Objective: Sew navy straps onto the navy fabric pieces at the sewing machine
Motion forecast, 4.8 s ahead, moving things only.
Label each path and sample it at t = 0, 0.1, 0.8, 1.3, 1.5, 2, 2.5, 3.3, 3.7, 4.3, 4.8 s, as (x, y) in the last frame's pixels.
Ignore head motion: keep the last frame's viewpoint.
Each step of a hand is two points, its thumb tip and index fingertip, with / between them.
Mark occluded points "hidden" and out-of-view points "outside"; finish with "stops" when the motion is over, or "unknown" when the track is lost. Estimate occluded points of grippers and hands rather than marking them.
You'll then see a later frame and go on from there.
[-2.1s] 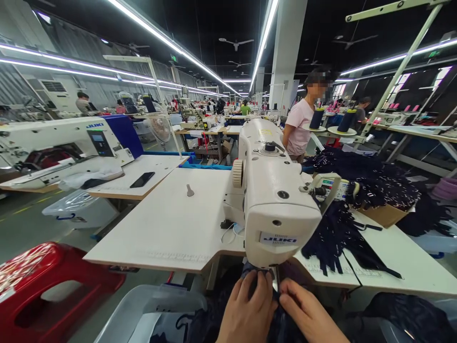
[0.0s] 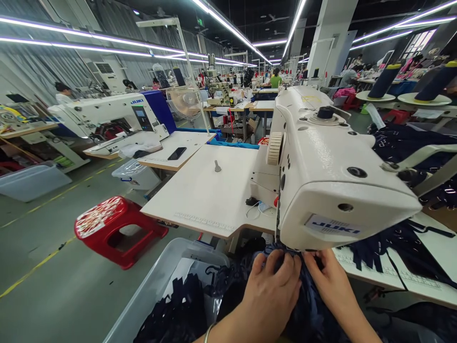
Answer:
navy patterned fabric piece: (303, 300) (303, 299) (317, 293) (276, 275) (259, 263) (252, 262) (249, 264) (250, 263) (250, 262) stops
left hand: (299, 278)/(300, 258) (298, 277)/(299, 257) outside/(305, 260) (235, 258)/(250, 236) (232, 253)/(245, 230) (287, 282)/(293, 271) (283, 281)/(294, 263) (287, 277)/(295, 262) stops
right hand: (304, 250)/(303, 249) (306, 253)/(307, 256) (372, 293)/(388, 307) (322, 263)/(320, 259) (298, 252)/(302, 251) (311, 262)/(307, 255) (304, 255)/(295, 254) (303, 252)/(300, 261) (303, 253)/(300, 261) (302, 253)/(299, 260) (304, 252)/(302, 263)

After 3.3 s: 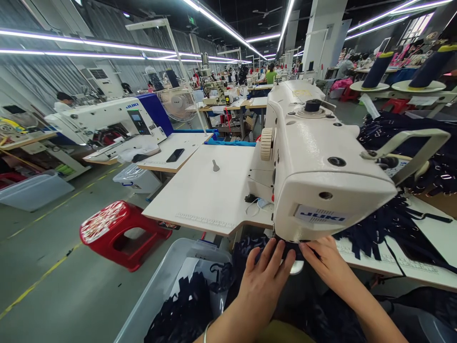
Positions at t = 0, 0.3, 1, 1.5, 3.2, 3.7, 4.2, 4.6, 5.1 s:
navy patterned fabric piece: (250, 257) (250, 257) (251, 252) (251, 254) (245, 286) (281, 302) (280, 300) (284, 312) (291, 315)
navy strap: hidden hidden hidden hidden (208, 275) (203, 261) (231, 243) (297, 275) (296, 275)
left hand: (285, 269)/(293, 254) (287, 271)/(293, 254) (285, 270)/(291, 253) (287, 270)/(292, 253) (200, 273)/(194, 283) (185, 260)/(185, 258) (233, 239)/(234, 241) (294, 278)/(294, 289) (284, 288)/(294, 284)

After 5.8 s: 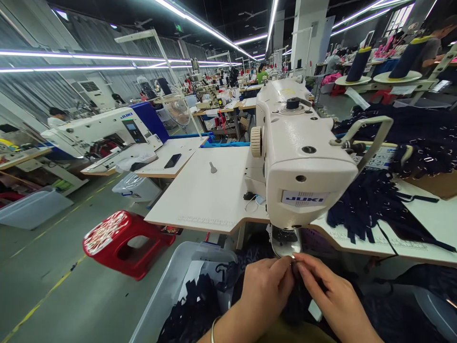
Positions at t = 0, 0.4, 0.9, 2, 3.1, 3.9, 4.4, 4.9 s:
navy patterned fabric piece: (293, 300) (299, 295) (294, 294) (293, 283) (293, 282) (295, 282) (302, 285) (284, 261)
navy strap: (293, 259) (298, 262) (296, 277) (308, 266) (313, 271) (323, 284) (330, 242) hidden
left hand: (287, 267)/(293, 267) (292, 270)/(294, 260) (290, 279)/(294, 282) (297, 287)/(300, 291) (297, 285)/(297, 290) (304, 290)/(300, 292) (286, 264)/(272, 282) (273, 244)/(277, 234)
right hand: (303, 272)/(293, 259) (308, 263)/(301, 258) (305, 282)/(294, 274) (301, 271)/(295, 271) (301, 280)/(300, 282) (308, 284)/(306, 290) (324, 252)/(321, 251) unknown

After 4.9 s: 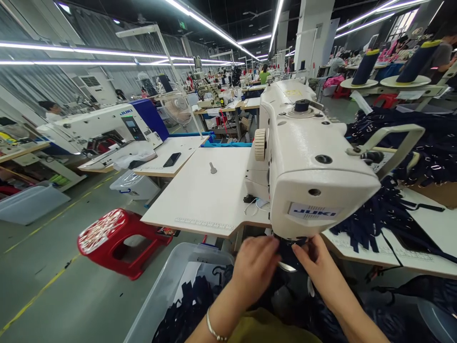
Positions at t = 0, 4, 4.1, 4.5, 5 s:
navy patterned fabric piece: (287, 272) (242, 271) stops
navy patterned fabric piece: hidden hidden hidden (362, 324) (404, 321)
left hand: (275, 253)/(279, 242) (168, 235)/(168, 235) (164, 230)/(164, 229) (174, 223)/(171, 223) (178, 220)/(192, 219)

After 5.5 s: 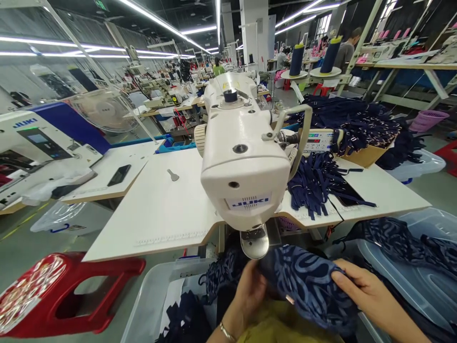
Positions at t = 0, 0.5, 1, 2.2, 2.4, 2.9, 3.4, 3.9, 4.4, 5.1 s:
navy patterned fabric piece: (307, 281) (261, 290) (270, 276) (272, 273) (274, 272) (275, 271) (275, 270) (275, 268) (274, 270) (270, 272)
left hand: (259, 249)/(269, 252) (257, 281)/(263, 292) (264, 265)/(268, 281) (258, 261)/(258, 241) (256, 261)/(258, 241) (255, 261)/(258, 242) (256, 259)/(257, 241) (256, 261)/(254, 241) (256, 259)/(253, 242) (204, 264)/(213, 260)
right hand: (329, 270)/(324, 278) (271, 296)/(261, 274) (273, 264)/(273, 270) (265, 230)/(261, 234) (267, 232)/(260, 230) (265, 230)/(262, 233) (264, 229)/(264, 237) (262, 229)/(262, 237) (267, 227)/(264, 226) (291, 242)/(290, 246)

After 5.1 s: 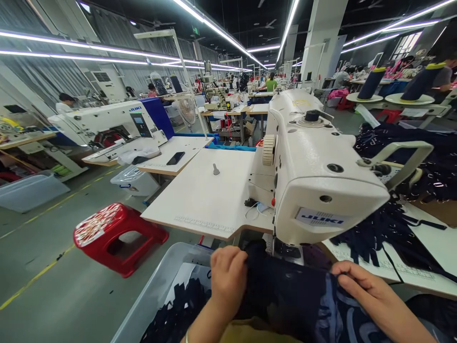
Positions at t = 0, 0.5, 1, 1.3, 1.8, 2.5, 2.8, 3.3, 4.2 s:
navy patterned fabric piece: (303, 295) (302, 297) (300, 292) (301, 291) (301, 285) (306, 283) stops
navy strap: hidden hidden hidden hidden hidden (393, 259) (393, 259) (386, 264) (380, 261)
left hand: (241, 256)/(248, 256) (287, 287)/(301, 273) (280, 280)/(290, 259) (280, 279)/(291, 259) (277, 275)/(288, 255) (283, 278)/(293, 257) (277, 275)/(294, 256) (268, 277)/(295, 260) (298, 283)/(294, 257)
right hand: (332, 275)/(327, 279) (297, 253)/(298, 254) (301, 244)/(303, 249) (301, 244)/(303, 251) (299, 240)/(297, 241) (383, 238)/(384, 241) (374, 207)/(373, 204) (373, 230)/(372, 228) (369, 235)/(370, 237)

